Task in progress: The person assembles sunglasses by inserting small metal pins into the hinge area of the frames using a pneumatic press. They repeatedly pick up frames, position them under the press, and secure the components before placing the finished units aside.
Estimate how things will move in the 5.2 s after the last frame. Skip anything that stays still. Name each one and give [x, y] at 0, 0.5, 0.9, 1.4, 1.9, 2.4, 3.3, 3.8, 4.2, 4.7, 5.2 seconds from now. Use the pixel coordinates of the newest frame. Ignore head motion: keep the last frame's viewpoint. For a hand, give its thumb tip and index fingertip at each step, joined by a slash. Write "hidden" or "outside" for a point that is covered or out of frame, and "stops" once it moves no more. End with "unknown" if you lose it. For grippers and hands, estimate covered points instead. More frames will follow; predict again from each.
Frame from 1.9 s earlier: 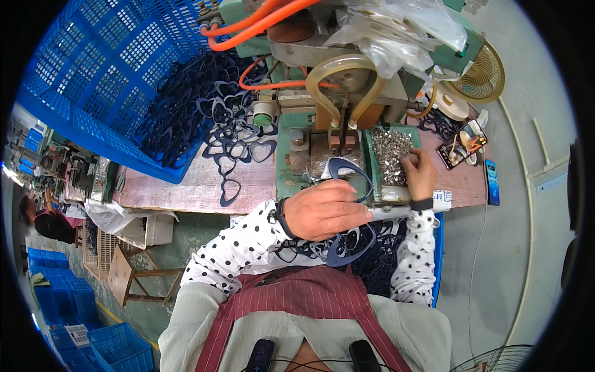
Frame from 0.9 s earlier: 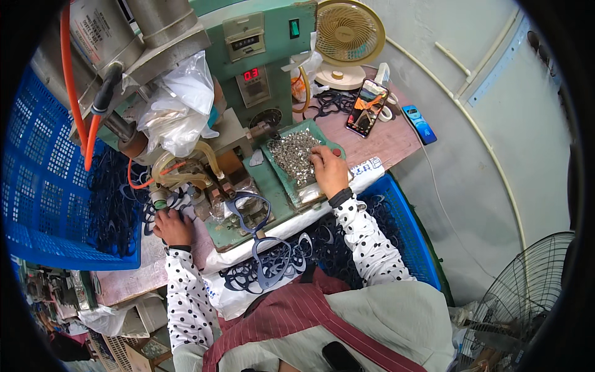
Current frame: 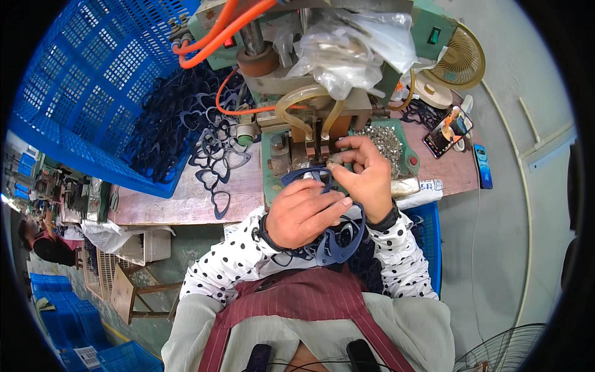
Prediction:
navy heart-shaped sunglasses frame: [325, 209] [306, 220] [260, 181] [334, 212] [328, 212] [328, 212] hidden hidden hidden hidden hidden
navy heart-shaped sunglasses frame: hidden hidden hidden hidden hidden [218, 147] [327, 210] [263, 176] [338, 211] [324, 211] [308, 212]
left hand: [334, 218]/[345, 201] [306, 202]/[314, 183] [273, 179]/[284, 160] [333, 217]/[352, 207] [273, 181]/[270, 170] [228, 149]/[222, 157] [332, 222]/[349, 205] [273, 174]/[280, 155] [335, 220]/[352, 206] [325, 232]/[336, 213] [211, 229]/[209, 217]
right hand: [331, 166]/[339, 144] [318, 160]/[334, 134] [319, 159]/[335, 135] [392, 162]/[398, 152] [382, 158]/[387, 157] [385, 154]/[387, 150] [334, 163]/[336, 149] [322, 160]/[343, 134] [392, 152]/[399, 141] [384, 155]/[385, 155] [380, 157]/[381, 154]

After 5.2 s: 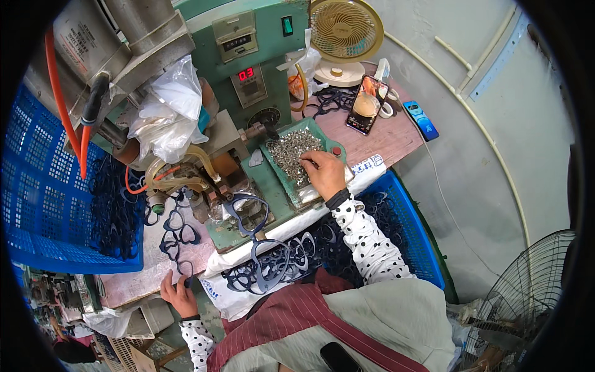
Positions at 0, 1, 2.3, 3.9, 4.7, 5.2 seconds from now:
navy heart-shaped sunglasses frame: [178, 261] [256, 237] [262, 239] hidden hidden hidden
navy heart-shaped sunglasses frame: [182, 230] [182, 230] [176, 235] [275, 241] [275, 230] [275, 230]
left hand: [188, 284]/[181, 274] [271, 243]/[265, 229] [202, 244]/[196, 235] [271, 256]/[283, 242] [250, 241]/[252, 231] [188, 204]/[176, 197]
right hand: [305, 161]/[305, 157] [248, 193]/[254, 167] [308, 156]/[310, 153] [245, 187]/[253, 152] [316, 152]/[319, 151] [320, 146]/[319, 144]

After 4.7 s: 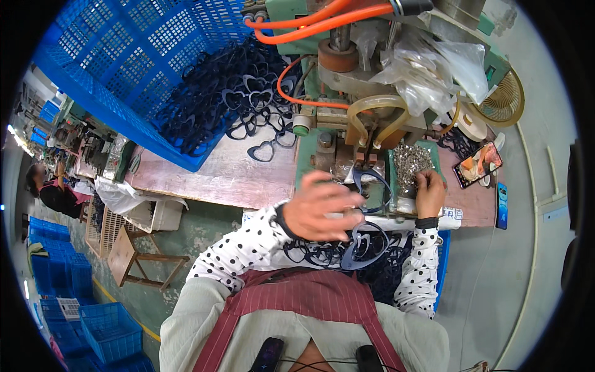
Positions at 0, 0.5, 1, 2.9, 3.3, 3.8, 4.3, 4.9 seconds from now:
navy heart-shaped sunglasses frame: hidden hidden hidden hidden [260, 139] [301, 189] [361, 237] [366, 217]
left hand: [340, 213]/[354, 207] [279, 142]/[270, 129] [255, 155]/[255, 154] [287, 168]/[296, 156] [262, 138]/[260, 134] [312, 186]/[307, 172] [360, 241]/[379, 234] [361, 225]/[382, 221]
right hand: [419, 174]/[422, 175] [426, 172]/[426, 169] [419, 170]/[420, 166] [423, 172]/[424, 169] [423, 172]/[426, 171] [398, 169]/[398, 160] [362, 164]/[379, 143] [420, 181]/[426, 175]

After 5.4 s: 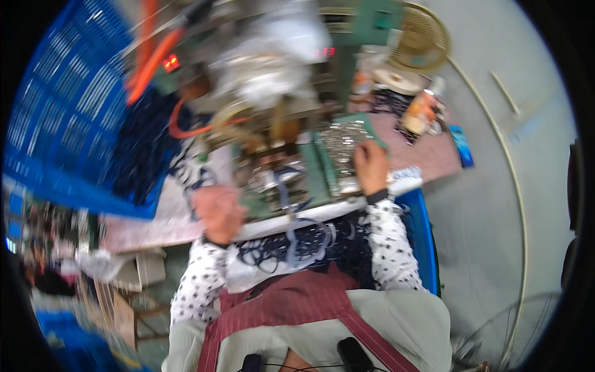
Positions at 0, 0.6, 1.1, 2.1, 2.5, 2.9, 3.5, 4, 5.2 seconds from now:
navy heart-shaped sunglasses frame: [186, 188] [184, 181] [281, 209] [295, 213] [298, 214] [298, 214] [298, 214] hidden hidden
navy heart-shaped sunglasses frame: [212, 197] [212, 197] [212, 197] [212, 197] [212, 197] [209, 195] [218, 193] [300, 220] [307, 214]
left hand: [243, 205]/[235, 193] [185, 181]/[180, 180] [287, 214]/[295, 199] [299, 221]/[316, 210] [260, 221]/[264, 212] [204, 206]/[209, 203] [227, 195]/[231, 181] [312, 230]/[319, 212] [230, 186]/[217, 174]
right hand: [358, 149]/[360, 149] [353, 149]/[352, 147] [301, 168]/[300, 151] [363, 160]/[369, 150] [345, 158]/[353, 149] [354, 151]/[356, 149] [351, 142]/[349, 138] [291, 162]/[303, 141] [354, 155]/[359, 152]

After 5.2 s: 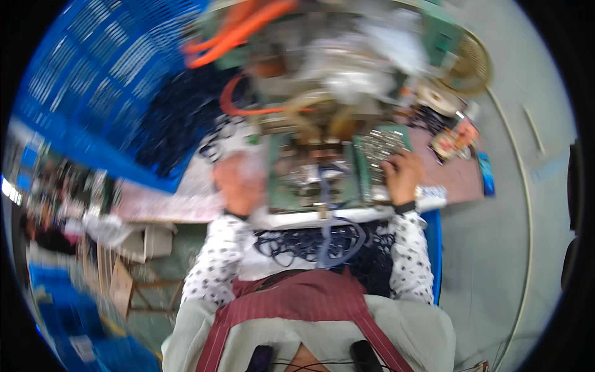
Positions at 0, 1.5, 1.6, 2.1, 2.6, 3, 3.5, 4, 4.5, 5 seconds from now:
navy heart-shaped sunglasses frame: hidden [336, 231] [336, 231] [245, 129] [338, 213] stops
bunch of navy sunglasses frames: hidden hidden hidden hidden hidden [170, 117] [188, 107] [222, 105] [229, 134] [221, 171]
left hand: [263, 174]/[254, 161] [346, 244]/[358, 224] [346, 245]/[360, 229] [272, 146]/[279, 130] [345, 223]/[360, 208] [340, 227]/[359, 212] [182, 96]/[173, 100] [217, 102]/[212, 87] [227, 149]/[229, 140] [221, 189]/[229, 181]
right hand: [385, 165]/[391, 163] [327, 159]/[347, 134] [326, 160]/[346, 134] [326, 159]/[347, 133] [396, 157]/[403, 149] [387, 160]/[390, 157] [403, 169]/[407, 167] [403, 166]/[407, 164] [396, 155]/[401, 155] [400, 152]/[402, 151]

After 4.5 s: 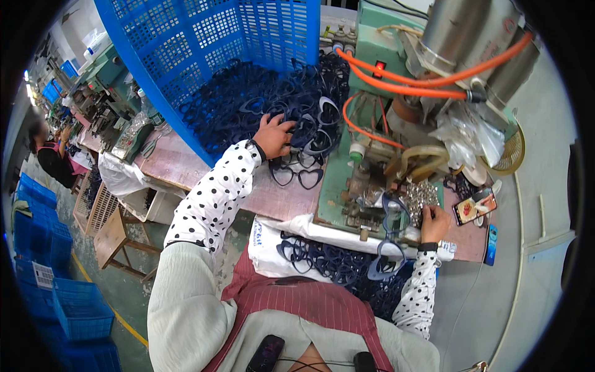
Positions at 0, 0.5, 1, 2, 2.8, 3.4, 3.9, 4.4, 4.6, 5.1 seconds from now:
bunch of navy sunglasses frames: [297, 138] [282, 168] [293, 170] hidden hidden [287, 172] stops
navy heart-shaped sunglasses frame: hidden hidden hidden [347, 129] [351, 131] [380, 241] [382, 238] [360, 235] stops
left hand: [284, 150]/[288, 142] [269, 185]/[279, 180] [290, 177]/[305, 170] [358, 147]/[362, 140] [359, 146]/[363, 143] [380, 246]/[401, 240] [380, 244]/[399, 240] [251, 176]/[269, 168] [257, 158]/[267, 153] [256, 129]/[252, 123]
right hand: [425, 207]/[429, 209] [430, 206]/[432, 205] [429, 207]/[430, 205] [413, 198]/[417, 188] [386, 192]/[407, 182] [430, 204]/[438, 199] [427, 208]/[428, 208] [426, 209]/[430, 203] [424, 208]/[425, 207] [433, 204]/[437, 205]

